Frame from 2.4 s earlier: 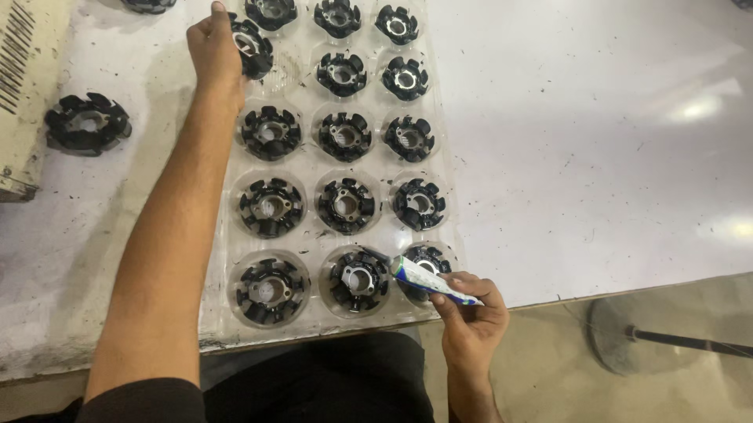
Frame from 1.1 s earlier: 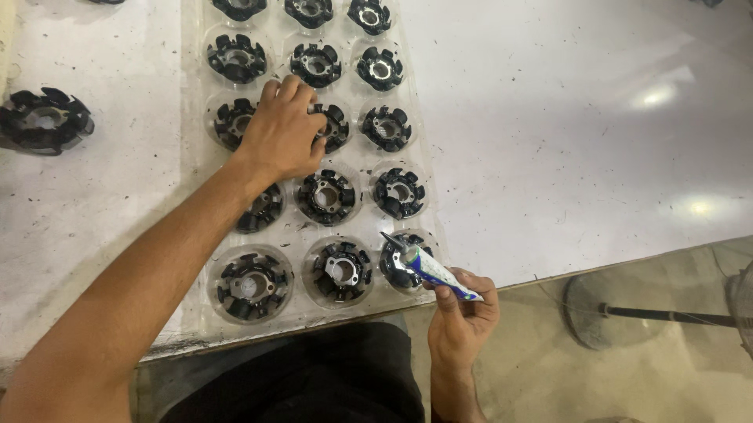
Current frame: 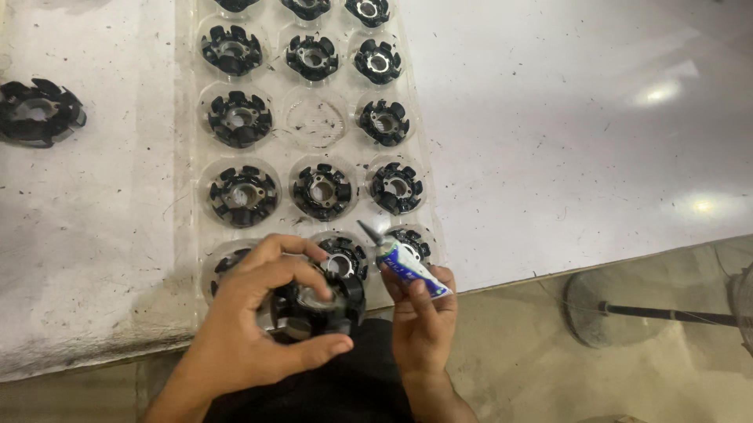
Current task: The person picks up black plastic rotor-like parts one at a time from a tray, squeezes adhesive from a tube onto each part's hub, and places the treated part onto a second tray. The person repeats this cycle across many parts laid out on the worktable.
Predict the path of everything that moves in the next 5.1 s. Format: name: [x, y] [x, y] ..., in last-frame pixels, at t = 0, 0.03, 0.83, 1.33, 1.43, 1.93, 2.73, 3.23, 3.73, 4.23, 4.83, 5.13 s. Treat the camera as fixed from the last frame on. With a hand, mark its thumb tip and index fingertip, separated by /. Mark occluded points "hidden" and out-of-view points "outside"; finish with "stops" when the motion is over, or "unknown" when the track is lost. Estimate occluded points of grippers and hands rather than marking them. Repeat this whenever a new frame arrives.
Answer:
white and blue adhesive tube: [406, 263] [401, 265] [374, 323] [366, 328] [362, 329] [354, 324] [354, 328] [361, 326] [360, 328] [419, 295] [426, 279] [420, 280]
black rotor part: [318, 301] [323, 306] [258, 299] [246, 304] [246, 302] [249, 294] [231, 305] [249, 297] [249, 297] [251, 218] [315, 124] [314, 124]
left hand: [340, 345]/[320, 292] [345, 351]/[327, 291] [236, 313]/[264, 269] [239, 320]/[257, 277] [240, 319]/[258, 277] [252, 310]/[266, 272] [199, 317]/[231, 276] [205, 299]/[248, 258] [208, 295]/[252, 261] [220, 202]/[261, 188] [301, 112]/[302, 105] [328, 80]/[296, 75]
right hand: [421, 284]/[427, 270] [415, 286]/[420, 271] [394, 336]/[417, 337] [383, 340]/[404, 341] [379, 340]/[399, 339] [391, 327]/[395, 337] [384, 330]/[397, 340] [381, 331]/[400, 341] [376, 335]/[396, 341] [433, 312]/[456, 309] [438, 299]/[458, 291] [429, 297]/[449, 289]

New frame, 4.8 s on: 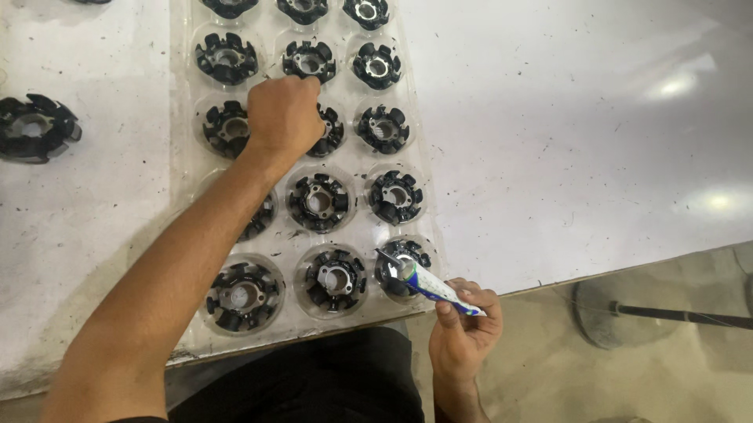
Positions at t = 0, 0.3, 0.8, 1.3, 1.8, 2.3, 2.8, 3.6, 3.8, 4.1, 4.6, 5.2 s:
white and blue adhesive tube: [431, 284] [424, 286] [439, 289] [405, 276] [385, 275] [377, 270] [367, 277] [370, 284] [370, 282] [385, 288] [371, 294] [369, 297]
black rotor part: [308, 62] [308, 62] [326, 83] [227, 233] [256, 240] [260, 243] [262, 251] [271, 257] [270, 257] [264, 257] [268, 264] [270, 263]
left hand: [305, 112]/[306, 104] [332, 78]/[300, 73] [338, 91]/[314, 100] [192, 242]/[211, 197] [243, 230]/[273, 184] [261, 231]/[279, 200] [278, 248]/[292, 217] [279, 248]/[293, 222] [273, 244]/[285, 218] [216, 244]/[251, 211] [223, 248]/[266, 223] [224, 245]/[267, 223]
right hand: [443, 305]/[463, 297] [433, 303]/[454, 295] [449, 305]/[466, 296] [415, 295]/[432, 278] [400, 290]/[420, 288] [390, 284]/[410, 285] [389, 289]/[401, 297] [393, 294]/[406, 304] [393, 295]/[405, 303] [397, 299]/[418, 308] [397, 305]/[406, 317] [387, 306]/[404, 317]

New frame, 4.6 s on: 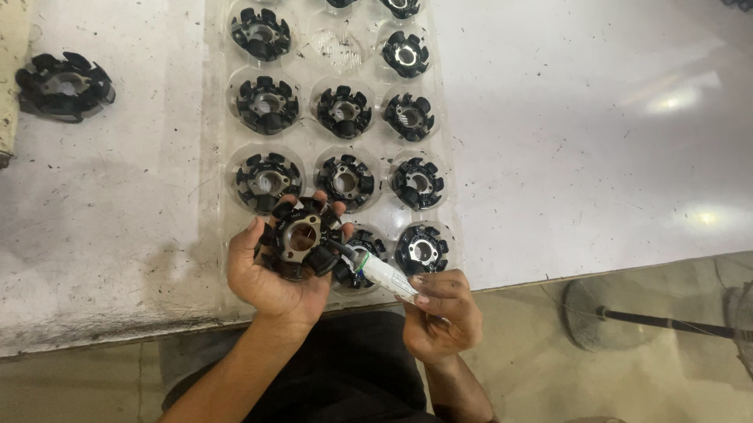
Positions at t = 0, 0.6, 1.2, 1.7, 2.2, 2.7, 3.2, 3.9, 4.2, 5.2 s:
white and blue adhesive tube: [388, 276] [386, 279] [413, 273] [438, 274] [413, 271] [451, 262] [474, 255] [393, 291] [382, 310] [388, 286]
black rotor part: [300, 236] [300, 237] [295, 195] [309, 30] [328, 46] [334, 42] stops
black rotor part: [408, 116] [408, 116] [408, 116] [408, 116] [408, 116] [408, 116] [388, 161] [283, 238] [303, 256] [321, 234]
left hand: [253, 220]/[294, 199] [253, 217]/[294, 199] [253, 168]/[290, 161] outside [316, 23]/[331, 12] [410, 135]/[394, 120] [398, 173]/[370, 186] [243, 234]/[280, 196] [287, 267]/[307, 226] [318, 239]/[335, 208]
right hand: [412, 289]/[423, 299] [403, 289]/[421, 300] [421, 284]/[447, 289] [442, 289]/[467, 292] [424, 287]/[446, 289] [456, 279]/[476, 276] [482, 277]/[499, 270] [397, 303]/[425, 305] [386, 322]/[419, 330] [408, 294]/[422, 304]

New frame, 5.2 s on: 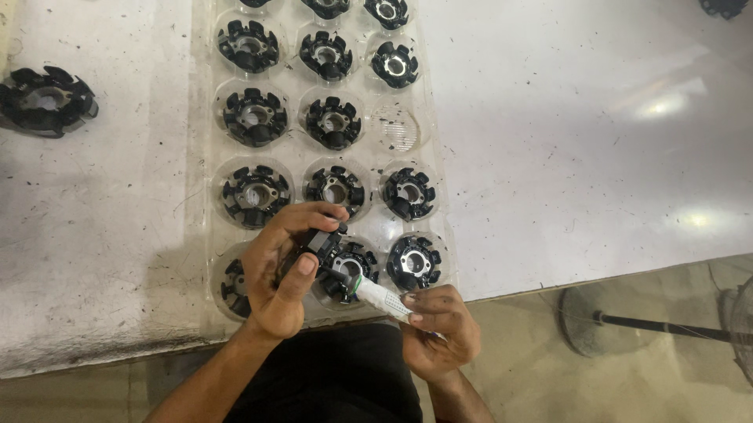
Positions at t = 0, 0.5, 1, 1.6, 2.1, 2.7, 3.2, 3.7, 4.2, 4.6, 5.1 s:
white and blue adhesive tube: [384, 300] [390, 294] [395, 295] [391, 298] [388, 297] [447, 274] [465, 275] [470, 285] [460, 286] [382, 298] [370, 296]
black rotor part: [313, 250] [316, 245] [304, 244] [306, 252] [303, 250] [371, 109] [400, 123] stops
black rotor part: [394, 63] [394, 63] [394, 63] [394, 63] [394, 63] [394, 63] [394, 63] [409, 69] [373, 219] [292, 241] [286, 252]
left hand: [310, 256]/[328, 223] [318, 250]/[333, 216] [262, 234]/[299, 202] [257, 234]/[300, 215] [256, 231]/[301, 215] [356, 74]/[362, 72] [408, 94]/[395, 79] [429, 83]/[405, 59] [364, 260]/[350, 183] [253, 237]/[287, 195] [274, 253]/[296, 221]
right hand: [405, 307]/[419, 318] [405, 302]/[424, 315] [407, 304]/[429, 315] [402, 308]/[425, 321] [399, 308]/[423, 320] [447, 288]/[475, 291] [466, 291]/[490, 288] [475, 298]/[492, 292] [458, 304]/[483, 295] [392, 313]/[421, 317] [375, 307]/[404, 315]

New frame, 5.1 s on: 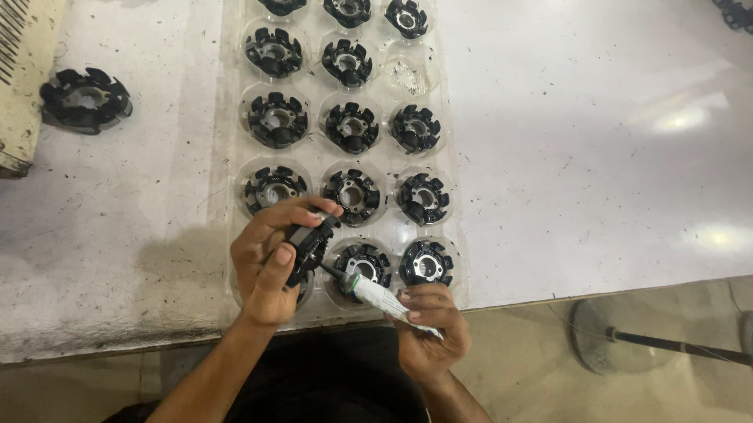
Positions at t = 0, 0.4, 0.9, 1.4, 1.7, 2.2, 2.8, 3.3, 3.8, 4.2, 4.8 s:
white and blue adhesive tube: [381, 297] [390, 264] [391, 230] [377, 237] [379, 239] [381, 242] [380, 245] [394, 241] [396, 248] stops
black rotor part: [305, 248] [305, 209] [306, 175] [312, 190] [316, 193] [316, 196] [304, 193] [305, 197] [308, 200] [307, 201] [316, 203]
left hand: [292, 249]/[314, 220] [287, 194]/[313, 175] [286, 153]/[313, 136] [300, 173]/[324, 154] [307, 179]/[329, 160] [307, 181]/[329, 160] [263, 169]/[297, 147] [257, 179]/[295, 154] [259, 182]/[300, 162] [259, 178]/[300, 164] [262, 178]/[314, 169]
right hand: [386, 309]/[414, 318] [400, 277]/[423, 282] [403, 246]/[422, 247] [393, 249]/[410, 256] [401, 250]/[412, 261] [405, 254]/[415, 267] [398, 258]/[414, 269] [405, 256]/[431, 263] [405, 260]/[432, 270] [404, 260]/[428, 269] [411, 262]/[434, 269]

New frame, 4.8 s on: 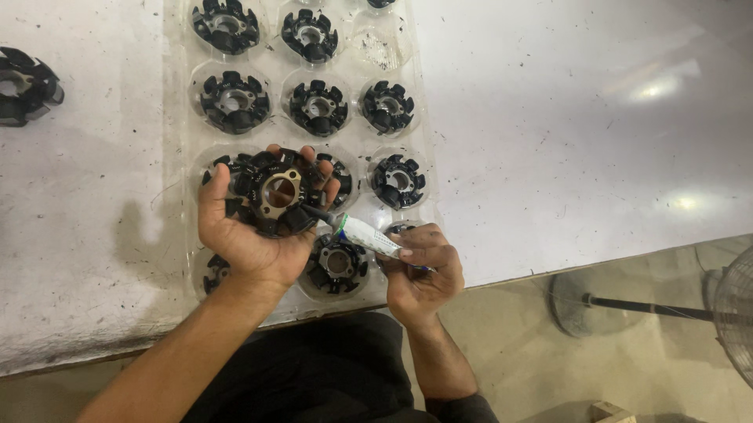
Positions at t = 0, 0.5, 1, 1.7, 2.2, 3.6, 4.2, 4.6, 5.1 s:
white and blue adhesive tube: [368, 236] [369, 234] [435, 230] [439, 231] [452, 224] [367, 286] [367, 210] [370, 211] [370, 216]
black rotor part: [279, 192] [285, 186] [364, 31] [378, 43] stops
black rotor part: outside outside outside outside outside [245, 245] [271, 140] [284, 145] [280, 146]
left hand: [217, 167]/[275, 155] [225, 159]/[278, 147] outside outside outside [255, 257]/[278, 212] [269, 127]/[300, 102] [280, 134]/[309, 110] [266, 129]/[299, 107]
right hand: [387, 247]/[410, 254] [396, 250]/[410, 255] [438, 244]/[465, 245] [445, 244]/[469, 244] [459, 241]/[478, 234] [380, 292]/[405, 305] [388, 224]/[399, 236] [393, 225]/[403, 237] [395, 230]/[403, 242]

